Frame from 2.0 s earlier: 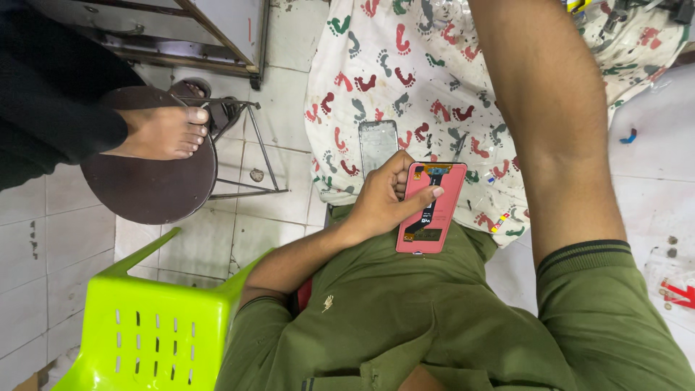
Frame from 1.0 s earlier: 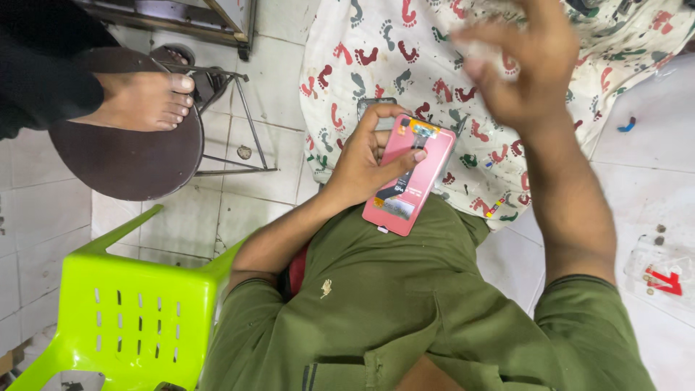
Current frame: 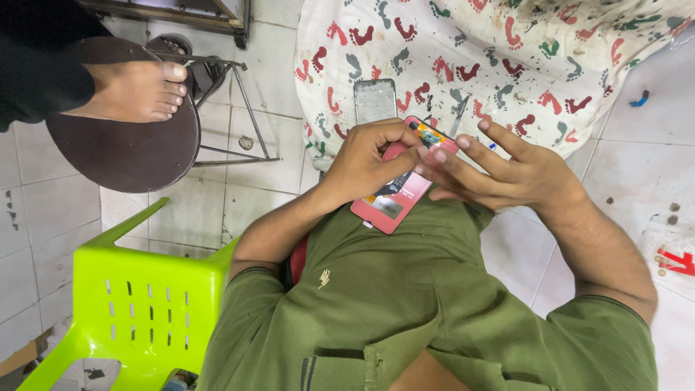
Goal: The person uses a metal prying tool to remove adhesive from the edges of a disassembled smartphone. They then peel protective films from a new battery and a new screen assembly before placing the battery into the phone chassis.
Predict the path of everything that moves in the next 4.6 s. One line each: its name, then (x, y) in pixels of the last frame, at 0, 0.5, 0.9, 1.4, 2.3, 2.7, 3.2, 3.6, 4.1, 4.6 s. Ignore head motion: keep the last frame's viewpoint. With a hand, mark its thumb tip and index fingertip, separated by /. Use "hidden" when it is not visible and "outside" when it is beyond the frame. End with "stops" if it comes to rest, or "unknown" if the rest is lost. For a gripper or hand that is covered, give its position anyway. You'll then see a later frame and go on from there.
pink-backed phone screen with ribbon cable: (403, 176) (409, 161) (413, 160) (415, 168) stops
left hand: (418, 153)/(420, 150) (419, 146)/(414, 143) (428, 156)/(419, 141) (420, 153)/(395, 153) (425, 166)/(401, 150) (425, 166)/(400, 149) (425, 164)/(399, 147) stops
right hand: (435, 190)/(422, 164) (441, 168)/(461, 139) (435, 164)/(443, 151) (478, 139)/(474, 131) (462, 136)/(463, 128) (461, 136)/(464, 128) (457, 137)/(461, 128) (454, 138)/(461, 129) (455, 136)/(456, 124) (450, 147)/(450, 132)

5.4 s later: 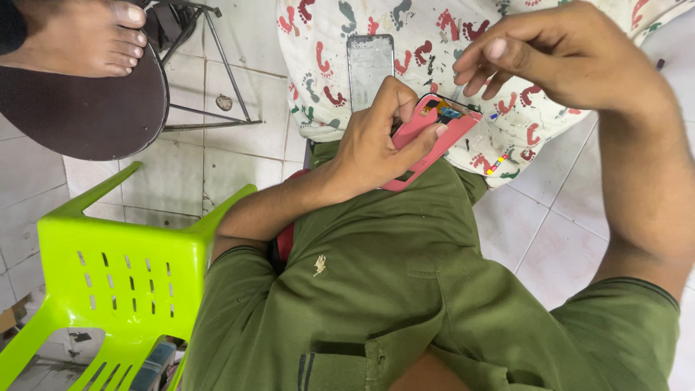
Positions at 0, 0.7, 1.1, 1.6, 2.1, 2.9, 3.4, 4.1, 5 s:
pink-backed phone screen with ribbon cable: (426, 141) (426, 144) (422, 145) (420, 150) (420, 152) (413, 155) (423, 146) (414, 129) (475, 85)
grey phone chassis: (370, 73) (370, 73) (370, 73) (370, 73) (370, 73) (370, 73) (370, 73) (370, 73) (385, 93)
left hand: (437, 129)/(407, 107) (435, 134)/(407, 108) (430, 135)/(407, 102) (433, 120)/(432, 103) (427, 126)/(431, 105) (426, 135)/(426, 115) (417, 137)/(435, 87) (405, 88)/(413, 70) (403, 84)/(387, 44)
right hand: (490, 56)/(465, 63) (454, 108)/(452, 109) (447, 110)/(450, 111) (436, 134)/(443, 117) (443, 138)/(452, 112) (456, 142)/(463, 126) (444, 140)/(464, 101) (454, 110)/(463, 73) (428, 119)/(525, 40)

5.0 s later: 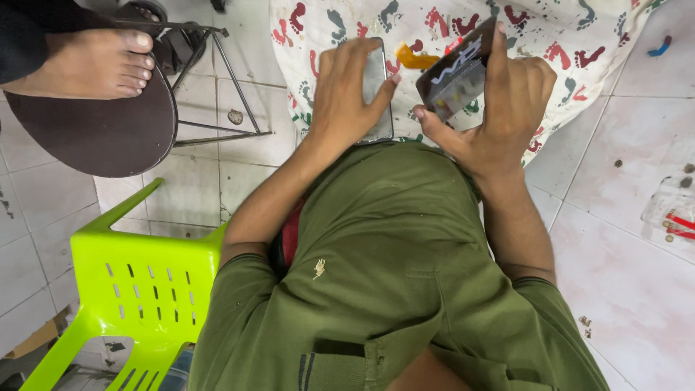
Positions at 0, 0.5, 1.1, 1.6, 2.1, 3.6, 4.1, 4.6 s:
pink-backed phone screen with ribbon cable: (458, 78) (448, 83) (456, 87) (446, 98) (432, 102) (417, 102) (418, 100) (447, 118)
grey phone chassis: (375, 92) (377, 99) (383, 100) (369, 71) (379, 68) (406, 100) (413, 97) (445, 113)
left hand: (393, 83)/(375, 45) (384, 79)/(359, 43) (344, 53)/(379, 51) (317, 29)/(366, 6) (341, 59)/(354, 15) (407, 100)/(405, 53) (404, 113)/(404, 65) (413, 105)/(419, 72)
right hand: (416, 114)/(502, 32) (421, 123)/(500, 52) (433, 133)/(477, 68) (421, 140)/(464, 75) (410, 149)/(450, 77) (401, 143)/(428, 76) (398, 149)/(425, 93) (418, 149)/(451, 112)

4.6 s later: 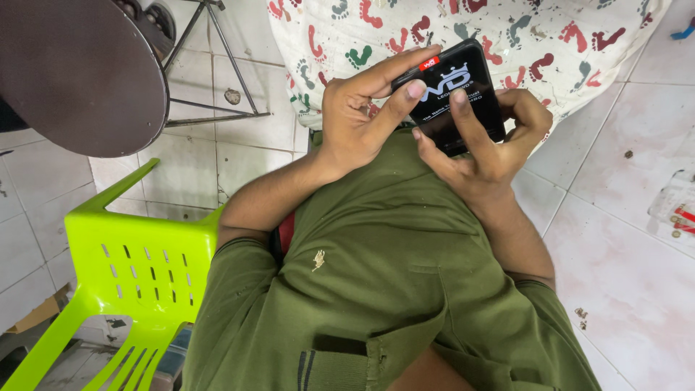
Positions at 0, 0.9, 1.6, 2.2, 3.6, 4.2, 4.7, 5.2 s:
pink-backed phone screen with ribbon cable: (453, 103) (449, 135) (447, 150) (451, 173) (419, 72) (422, 83) (462, 150) (456, 170)
grey phone chassis: (451, 100) (447, 125) (449, 141) (450, 169) (426, 65) (430, 76) (463, 142) (458, 159)
left hand: (417, 89)/(424, 52) (423, 131)/(432, 96) (438, 161)/(440, 119) (450, 179)/(457, 155) (332, 17)/(351, 21) (347, 22)/(371, 10) (371, 44)/(439, 59) (446, 174)/(477, 145)
right hand: (421, 136)/(458, 97) (421, 163)/(464, 139) (417, 177)/(481, 148) (483, 168)/(491, 143) (476, 133)/(501, 120) (469, 148)/(501, 145) (482, 163)/(501, 134) (473, 193)/(472, 160)

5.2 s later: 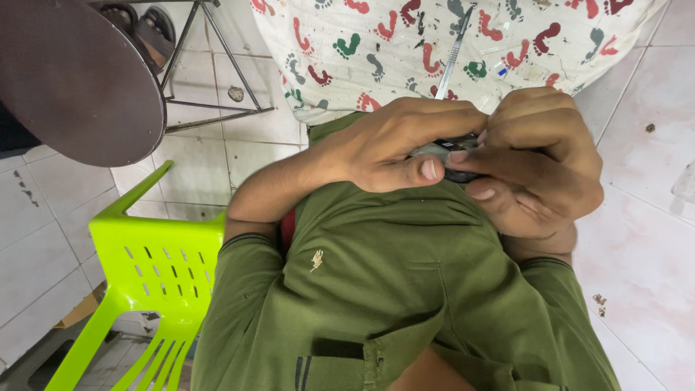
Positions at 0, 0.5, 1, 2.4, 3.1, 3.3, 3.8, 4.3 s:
pink-backed phone screen with ribbon cable: (447, 165) (444, 165) (445, 165) (433, 112) (410, 63) (408, 74) (394, 103) (383, 97)
grey phone chassis: (450, 153) (443, 155) (445, 158) (433, 101) (416, 53) (414, 62) (393, 90) (386, 93)
left hand: (435, 172)/(474, 133) (434, 172)/(460, 145) (418, 177)/(472, 150) (382, 80)/(387, 59) (302, 2)/(314, 32) (281, 9)/(299, 34) (276, 39)/(312, 0) (288, 43)/outside
right hand: (464, 192)/(464, 153) (464, 189)/(466, 158) (447, 192)/(471, 141) (468, 129)/(492, 116) (480, 142)/(543, 89) (515, 148)/(541, 114) (497, 176)/(508, 135) (481, 187)/(506, 164)

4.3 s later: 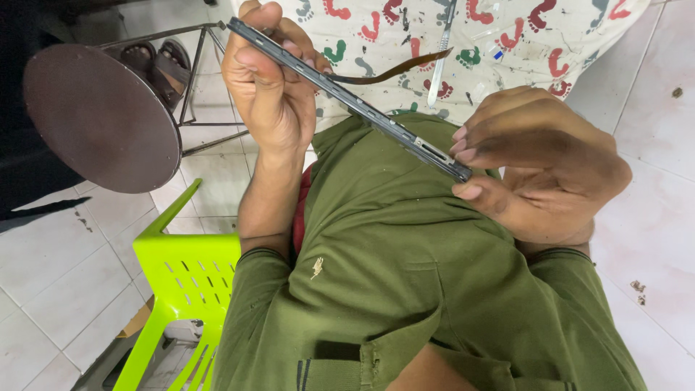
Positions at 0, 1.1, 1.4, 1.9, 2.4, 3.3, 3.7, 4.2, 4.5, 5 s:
pink-backed phone screen with ribbon cable: (350, 103) (353, 96) (342, 96) (341, 99) (384, 103) (419, 96) (434, 100) (442, 161) (449, 178) (436, 174)
grey phone chassis: (352, 99) (353, 90) (343, 91) (342, 95) (384, 95) (419, 79) (437, 89) (439, 152) (440, 158) (428, 155)
left hand: (258, 67)/(277, 17) (249, 77)/(263, 16) (241, 73)/(252, 20) (239, 85)/(245, 28) (267, 105)/(274, 43) (307, 83)/(328, 59) (380, 73)/(370, 17) (422, 164)/(433, 120) (400, 164)/(411, 140) (391, 168)/(399, 141)
right hand: (459, 180)/(481, 154) (471, 149)/(486, 115) (455, 156)/(468, 116) (457, 149)/(469, 117) (524, 110)/(534, 85) (534, 111)/(589, 86) (522, 126)/(527, 113) (421, 174)/(518, 179) (443, 207)/(532, 167) (453, 180)/(476, 145)

